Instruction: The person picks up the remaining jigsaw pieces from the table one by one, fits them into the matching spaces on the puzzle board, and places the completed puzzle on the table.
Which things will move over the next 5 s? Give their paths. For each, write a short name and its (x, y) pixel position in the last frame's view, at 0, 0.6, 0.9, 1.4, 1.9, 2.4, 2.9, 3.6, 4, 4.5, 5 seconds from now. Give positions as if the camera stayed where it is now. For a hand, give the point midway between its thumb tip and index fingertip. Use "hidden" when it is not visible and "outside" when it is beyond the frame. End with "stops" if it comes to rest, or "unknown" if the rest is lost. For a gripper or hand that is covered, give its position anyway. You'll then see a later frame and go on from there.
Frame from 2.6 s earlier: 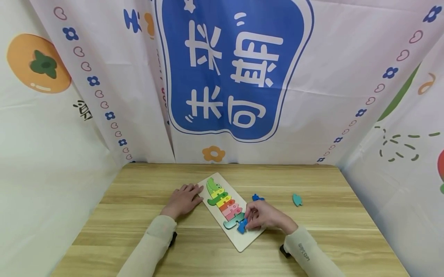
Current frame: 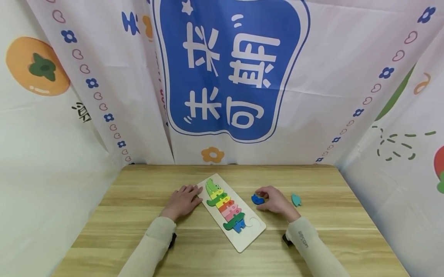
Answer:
dark blue tail-tip jigsaw piece: (258, 200) (257, 200) (253, 195) (251, 191) (251, 191) (251, 190) (248, 197) (248, 207) (247, 218) (247, 225) (250, 220)
right hand: (249, 199) (247, 200) (244, 194) (243, 190) (242, 191) (243, 190) (240, 197) (239, 208) (237, 219) (238, 226) (242, 219)

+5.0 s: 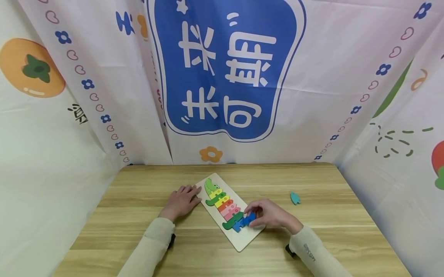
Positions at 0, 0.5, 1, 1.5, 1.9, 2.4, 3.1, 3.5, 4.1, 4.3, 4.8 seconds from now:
dark blue tail-tip jigsaw piece: (248, 219) (263, 198) stops
teal jigsaw piece: (295, 199) (295, 199) (295, 198) (295, 198) (296, 196) (289, 188) (271, 186) (276, 190) (273, 187) (275, 187) (271, 188)
right hand: (240, 218) (255, 198) (262, 196) (288, 200) (289, 198) (281, 189) (268, 184) (271, 183) (269, 184) stops

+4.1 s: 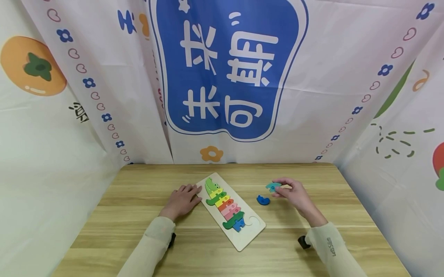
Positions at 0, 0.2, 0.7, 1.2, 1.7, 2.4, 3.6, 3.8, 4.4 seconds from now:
teal jigsaw piece: (273, 187) (275, 187) (272, 188) (273, 186) (273, 185) (261, 203) (247, 230) stops
right hand: (269, 184) (269, 184) (266, 186) (266, 183) (264, 183) (255, 201) (240, 227) stops

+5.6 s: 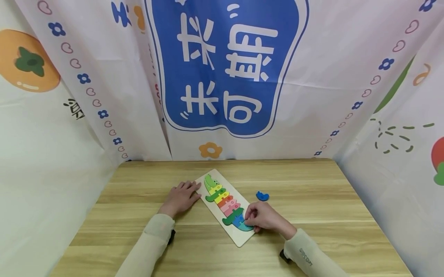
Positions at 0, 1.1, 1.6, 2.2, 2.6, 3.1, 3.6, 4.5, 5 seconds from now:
dark blue tail-tip jigsaw piece: (262, 196) (262, 197) (262, 199) (258, 190) (257, 187) (257, 187) (256, 184) stops
right hand: (239, 221) (256, 193) (254, 200) (252, 190) (251, 185) (251, 182) stops

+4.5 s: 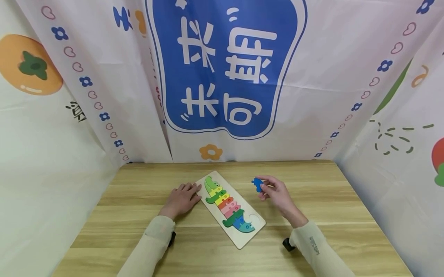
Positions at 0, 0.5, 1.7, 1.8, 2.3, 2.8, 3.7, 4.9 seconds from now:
dark blue tail-tip jigsaw piece: (258, 185) (257, 183) (255, 187) (254, 187) (257, 186) (258, 189) (251, 213) (254, 219)
right hand: (253, 181) (251, 182) (249, 184) (248, 185) (248, 185) (249, 186) (244, 210) (246, 217)

